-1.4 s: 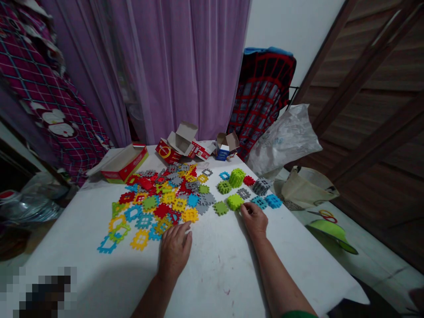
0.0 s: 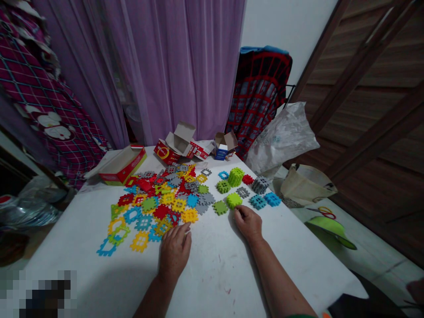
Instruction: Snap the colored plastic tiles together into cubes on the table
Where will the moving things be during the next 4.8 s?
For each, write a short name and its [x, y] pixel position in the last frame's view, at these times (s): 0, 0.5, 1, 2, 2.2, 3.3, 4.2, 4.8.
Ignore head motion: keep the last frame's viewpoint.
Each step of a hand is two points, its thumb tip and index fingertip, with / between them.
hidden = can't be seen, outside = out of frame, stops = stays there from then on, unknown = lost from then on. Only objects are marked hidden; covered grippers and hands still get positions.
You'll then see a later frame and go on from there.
left hand: [188, 233]/[191, 225] [188, 232]/[191, 224] [188, 233]/[191, 225] [185, 231]/[187, 224] [185, 231]/[187, 223] [185, 231]/[188, 224] [147, 213]/[142, 201] [154, 208]/[149, 200]

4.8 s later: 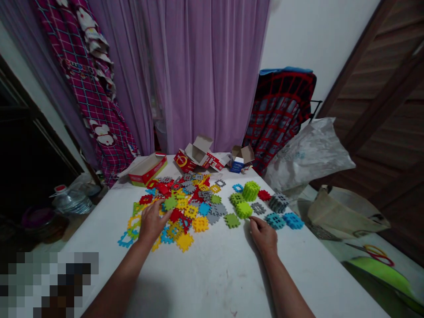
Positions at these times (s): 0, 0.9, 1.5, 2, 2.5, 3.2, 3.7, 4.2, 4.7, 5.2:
green solid tile: [170, 203] [231, 219] stops
yellow lattice tile: [200, 223] [200, 223] [200, 223] [200, 223] [200, 223] [200, 223] [200, 223] [200, 223] [197, 212] [197, 210]
yellow solid tile: [185, 241] [185, 241] [185, 241] [185, 241] [185, 241] [185, 241] [179, 245] [179, 235] [179, 226] [179, 218]
left hand: [169, 209]/[165, 201] [229, 229]/[225, 215] [232, 226]/[228, 212] [232, 226]/[230, 211] [210, 226]/[212, 220] [153, 216]/[155, 215] [185, 253]/[178, 221] [194, 232]/[190, 211] [199, 217]/[195, 205] [217, 217]/[218, 204]
right hand: [253, 221]/[248, 218] [259, 219]/[256, 221] [254, 223]/[250, 227] [252, 224]/[249, 227] [251, 226]/[248, 226] [251, 227]/[251, 228] [250, 227]/[251, 228] [250, 225]/[249, 226] stops

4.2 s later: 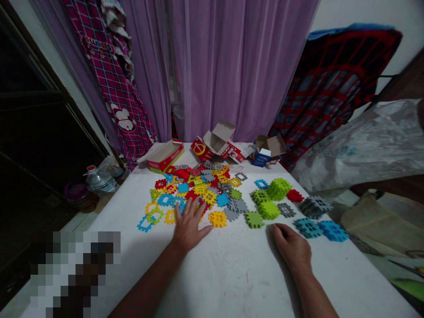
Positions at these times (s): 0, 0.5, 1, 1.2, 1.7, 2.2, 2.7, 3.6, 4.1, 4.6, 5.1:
yellow lattice tile: [218, 218] [214, 204] [213, 203] [213, 202] [213, 201] [213, 201] [214, 201] [228, 215] [232, 207] stops
yellow solid tile: [195, 227] [196, 218] [197, 209] stops
left hand: [209, 225]/[206, 203] [215, 210]/[211, 197] [235, 213]/[237, 199] [234, 204]/[234, 192] [212, 205]/[213, 195] [211, 208]/[210, 199] [212, 205]/[212, 201] [227, 221]/[227, 206] [233, 214]/[229, 198] [208, 204]/[208, 199] [214, 206]/[214, 206]

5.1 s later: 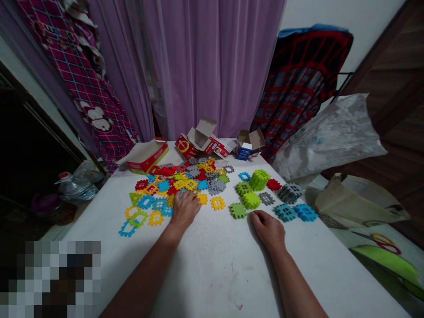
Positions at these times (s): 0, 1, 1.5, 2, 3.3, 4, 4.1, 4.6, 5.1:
yellow lattice tile: [191, 185] [190, 184] [196, 188] [203, 214] [208, 205] [218, 201] stops
left hand: [200, 203]/[201, 203] [192, 188]/[186, 181] [197, 195]/[193, 181] [208, 219]/[199, 208] [205, 213]/[202, 206] [214, 208]/[212, 200] stops

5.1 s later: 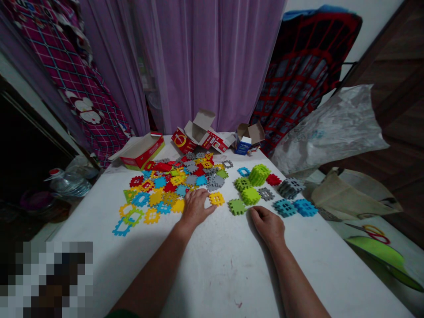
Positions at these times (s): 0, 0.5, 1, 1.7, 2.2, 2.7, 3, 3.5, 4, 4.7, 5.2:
yellow lattice tile: hidden hidden hidden hidden hidden [171, 179] [189, 197] [192, 209] [194, 210] [198, 211] [200, 218]
left hand: [214, 205]/[211, 196] [214, 205]/[211, 196] [214, 207]/[212, 194] [214, 206]/[211, 195] [180, 184]/[179, 178] [167, 180]/[169, 181] [182, 197]/[183, 201] [182, 211]/[183, 215] [186, 212]/[198, 205] [199, 220]/[200, 205] [191, 223]/[203, 210]

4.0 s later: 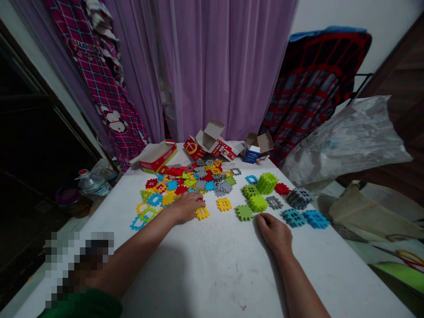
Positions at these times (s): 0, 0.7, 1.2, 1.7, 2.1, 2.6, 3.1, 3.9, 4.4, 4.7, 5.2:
yellow lattice tile: [202, 213] [207, 214] [208, 221] [211, 216] [212, 217] [212, 214] [213, 215] [214, 207] [223, 203] stops
left hand: [195, 214]/[206, 208] [207, 222]/[208, 208] [199, 224]/[211, 213] [211, 225]/[205, 212] [209, 225]/[205, 221] [208, 223]/[205, 221] [209, 222]/[206, 220] [208, 215]/[208, 213] [218, 208]/[218, 207] stops

